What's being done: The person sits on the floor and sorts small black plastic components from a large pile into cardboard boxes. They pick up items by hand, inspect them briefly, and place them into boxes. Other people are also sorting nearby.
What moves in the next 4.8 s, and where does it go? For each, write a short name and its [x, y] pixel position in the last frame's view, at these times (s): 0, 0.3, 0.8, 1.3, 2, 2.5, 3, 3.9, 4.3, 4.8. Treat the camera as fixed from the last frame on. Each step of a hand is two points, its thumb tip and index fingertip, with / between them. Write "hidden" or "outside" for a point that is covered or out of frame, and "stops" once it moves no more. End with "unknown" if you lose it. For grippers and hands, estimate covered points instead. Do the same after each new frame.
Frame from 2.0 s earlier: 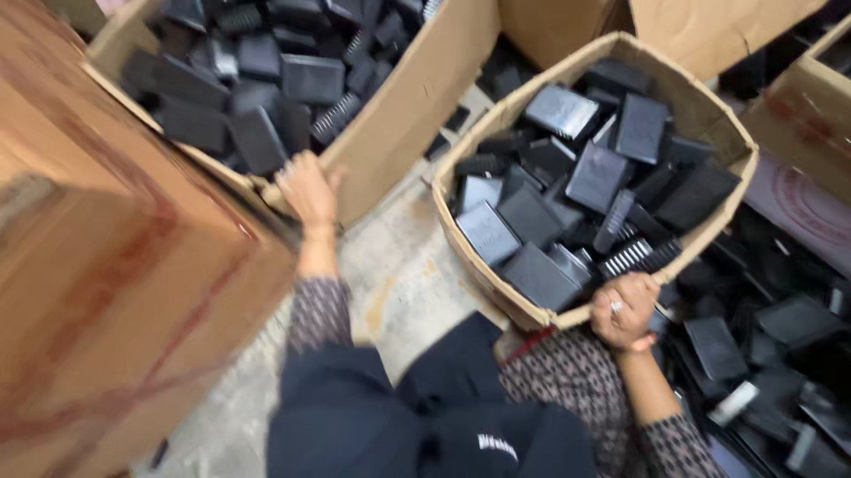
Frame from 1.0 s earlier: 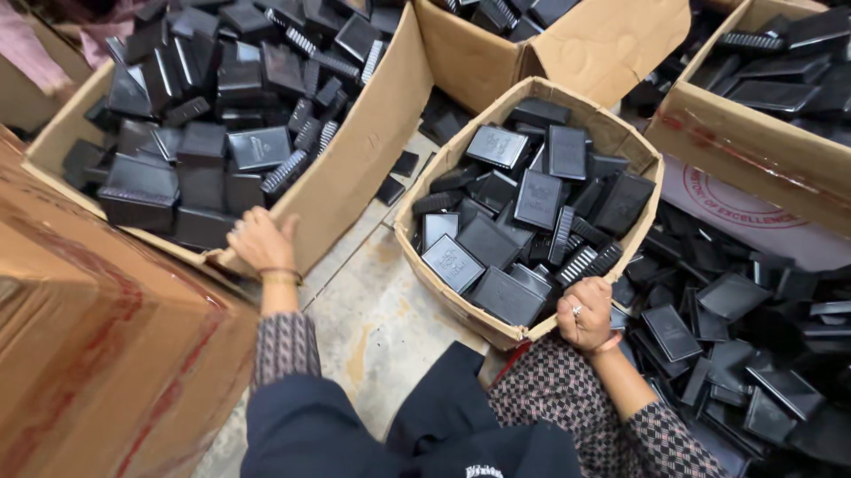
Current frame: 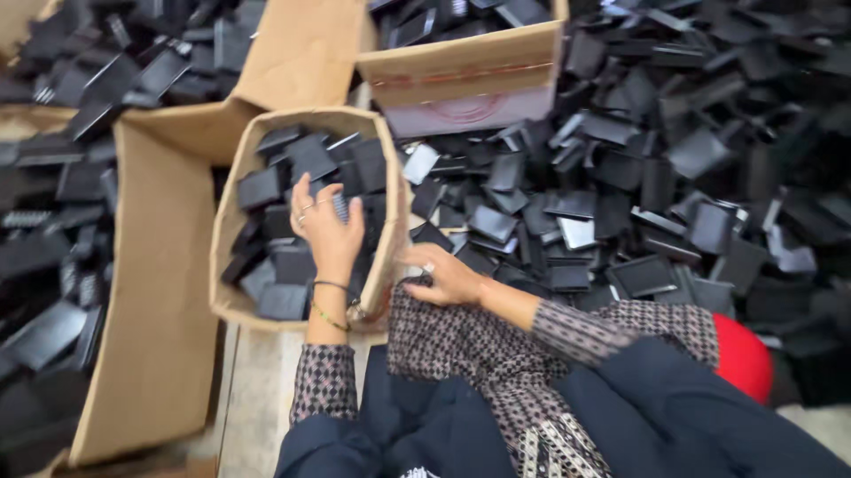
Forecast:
left hand: [355, 203]/[332, 188] [399, 165]/[373, 139] [390, 187]/[367, 150] [374, 206]/[354, 161] [371, 208]/[353, 160] [370, 195]/[355, 156] [375, 193]/[362, 152] [376, 190]/[365, 153] [379, 186]/[368, 153] [386, 183]/[379, 154]
right hand: [415, 287]/[409, 263] [591, 286]/[597, 269] [626, 240]/[637, 223] [527, 207]/[517, 183] [702, 224]/[728, 202] [652, 274]/[695, 252] [654, 277]/[689, 254] [651, 275]/[684, 253] [636, 174]/[672, 138] [601, 119]/[617, 96]

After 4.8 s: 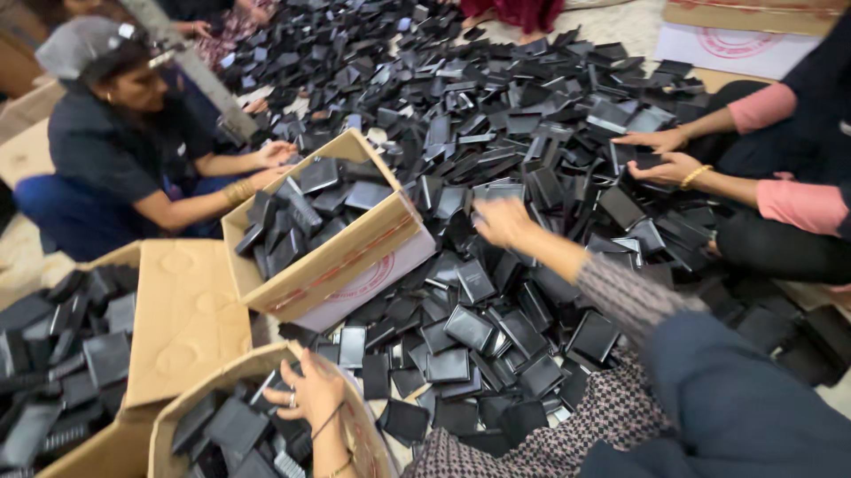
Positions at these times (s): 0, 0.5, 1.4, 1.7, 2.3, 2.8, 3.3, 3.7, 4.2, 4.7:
black plastic case half: hidden [572, 268] [483, 335] [471, 364] [535, 387] [490, 388] [487, 373] [497, 382] [494, 401] [480, 382]
left hand: [330, 372]/[310, 350] [331, 368]/[311, 350] [437, 356]/[391, 341] [466, 343]/[445, 340] [537, 368]/[532, 357] [463, 359]/[469, 362] [469, 348]/[492, 349] [493, 353]/[507, 364] [491, 368]/[495, 373] [485, 368]/[489, 372]
right hand: [478, 220]/[478, 198] [573, 286]/[587, 250] [504, 353]/[493, 332] [514, 391]/[494, 374] [529, 201]/[554, 166] [485, 290]/[468, 260] [549, 400]/[510, 374] [441, 254]/[441, 211] [470, 267]/[468, 254] [648, 215]/[653, 208]

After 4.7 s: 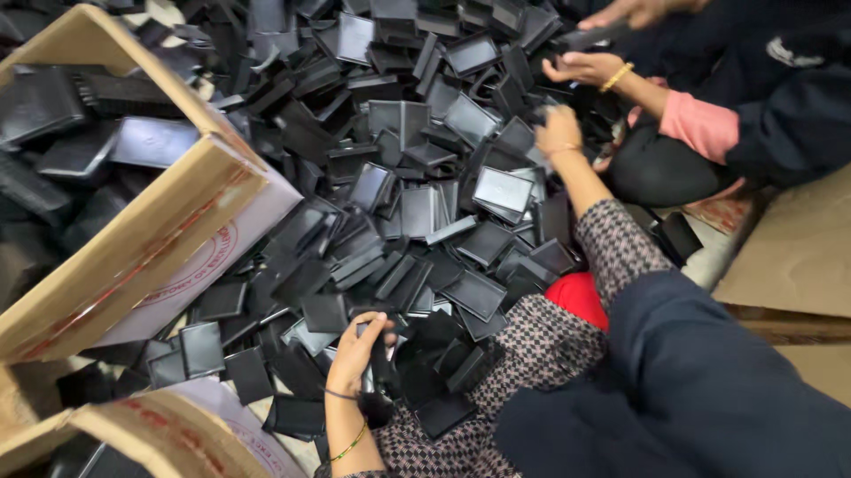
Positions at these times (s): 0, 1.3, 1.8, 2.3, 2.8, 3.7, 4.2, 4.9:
black plastic case half: [378, 332] [353, 286] [353, 293] hidden hidden hidden hidden hidden
black plastic case half: [545, 114] [383, 290] [365, 290] hidden hidden hidden hidden hidden
black plastic case half: hidden hidden hidden hidden [404, 253] [344, 328] [342, 329] [357, 330]
left hand: [381, 317]/[385, 317] [327, 279]/[360, 251] [289, 307]/[332, 279] [297, 298]/[329, 281] [370, 283]/[416, 289] [298, 315]/[326, 291] [286, 324]/[322, 304] [335, 294]/[341, 291]
right hand: [530, 126]/[534, 117] [396, 323]/[381, 284] [380, 325]/[372, 299] [322, 246]/[319, 224] [409, 254]/[412, 235] [430, 341]/[415, 288] [453, 247]/[462, 222] [371, 239]/[362, 223]

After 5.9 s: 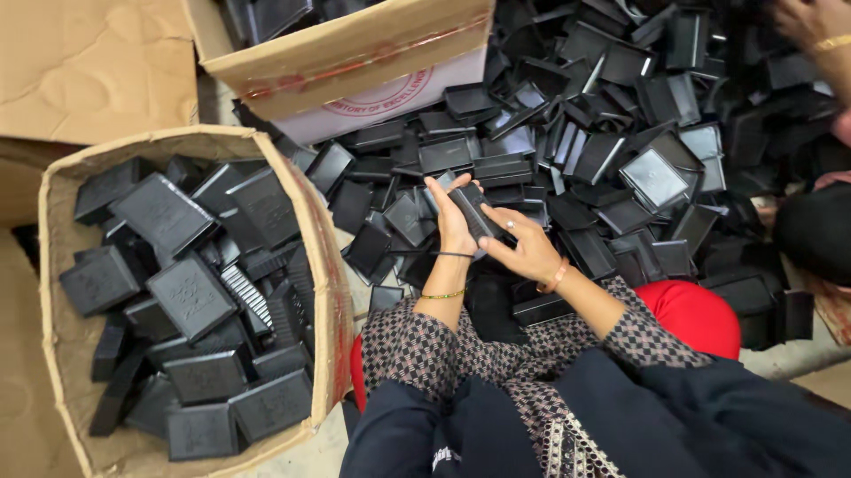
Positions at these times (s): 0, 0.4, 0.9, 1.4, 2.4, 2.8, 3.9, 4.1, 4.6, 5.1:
black plastic case half: [459, 202] [480, 215] [434, 111] outside stops
black plastic case half: [479, 215] [486, 212] [437, 108] outside stops
black plastic case half: hidden hidden hidden [590, 164] [443, 218] [440, 230] [460, 236] [447, 234] [451, 237] [456, 224]
black plastic case half: hidden hidden hidden hidden hidden hidden hidden hidden [603, 88] [552, 168]
left hand: [428, 180]/[469, 174] [439, 177]/[455, 183] [393, 186]/[423, 176] [399, 186]/[423, 183] [433, 196]/[431, 173] [423, 202]/[430, 190] [449, 199]/[454, 204] [435, 197]/[442, 202] [437, 199]/[444, 204] [435, 182]/[449, 191]
right hand: [483, 246]/[485, 207] [498, 235]/[502, 209] outside [581, 187]/[586, 172] [557, 101]/[579, 66] [550, 157]/[549, 146] [588, 118]/[597, 110] [603, 92]/[638, 57] [593, 100]/[611, 75] [546, 187]/[555, 154]

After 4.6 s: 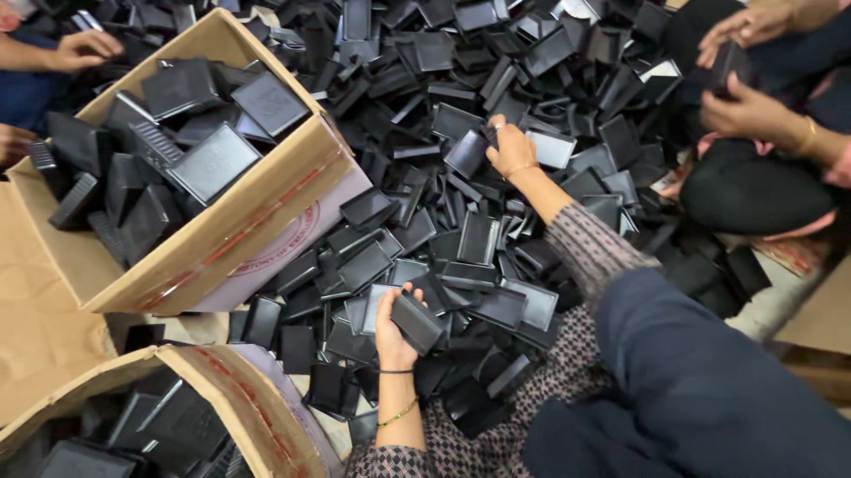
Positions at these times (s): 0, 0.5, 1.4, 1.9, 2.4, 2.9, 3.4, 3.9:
black plastic case half: [416, 323] [415, 309] [411, 296] [353, 203] hidden hidden hidden hidden
black plastic case half: [489, 137] [478, 222] [429, 295] [359, 199] hidden hidden hidden hidden
black plastic case half: hidden hidden hidden hidden hidden [443, 307] [436, 279] [418, 286]
black plastic case half with ribbed edge: hidden hidden hidden hidden hidden [452, 250] [444, 264] [424, 260]
left hand: [388, 293]/[397, 295] [379, 280]/[396, 282] [372, 285]/[409, 272] [340, 295]/[362, 267] [346, 291]/[374, 268] [437, 267]/[441, 267] [420, 267]/[453, 270] [380, 274]/[404, 254]
right hand: [486, 150]/[491, 124] [481, 239]/[475, 209] [448, 332]/[435, 290] [393, 226]/[384, 200] unknown

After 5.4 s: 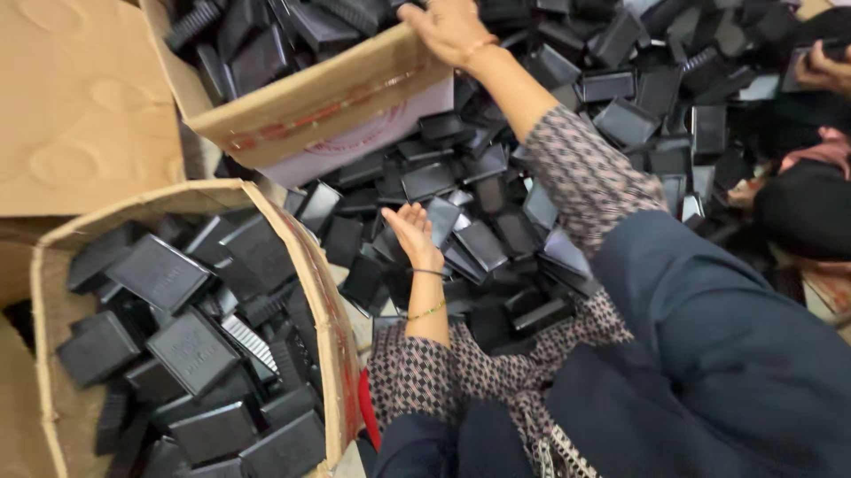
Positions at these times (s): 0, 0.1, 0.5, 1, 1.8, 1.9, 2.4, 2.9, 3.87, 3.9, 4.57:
black plastic case half: hidden hidden [457, 207] [439, 231] [456, 206] [457, 202] [432, 224] [456, 190] [443, 212] [444, 213] outside
black plastic case half: hidden hidden hidden hidden hidden hidden [507, 213] [494, 208] [465, 226] [466, 226] outside
left hand: [384, 210]/[409, 200] [388, 209]/[413, 200] [446, 209]/[427, 195] [426, 213]/[437, 202] [475, 215]/[460, 203] [472, 211]/[453, 194] [397, 192]/[407, 197] [466, 200]/[471, 207] [447, 204]/[434, 190] [448, 205]/[434, 189] [375, 208]/[377, 199]

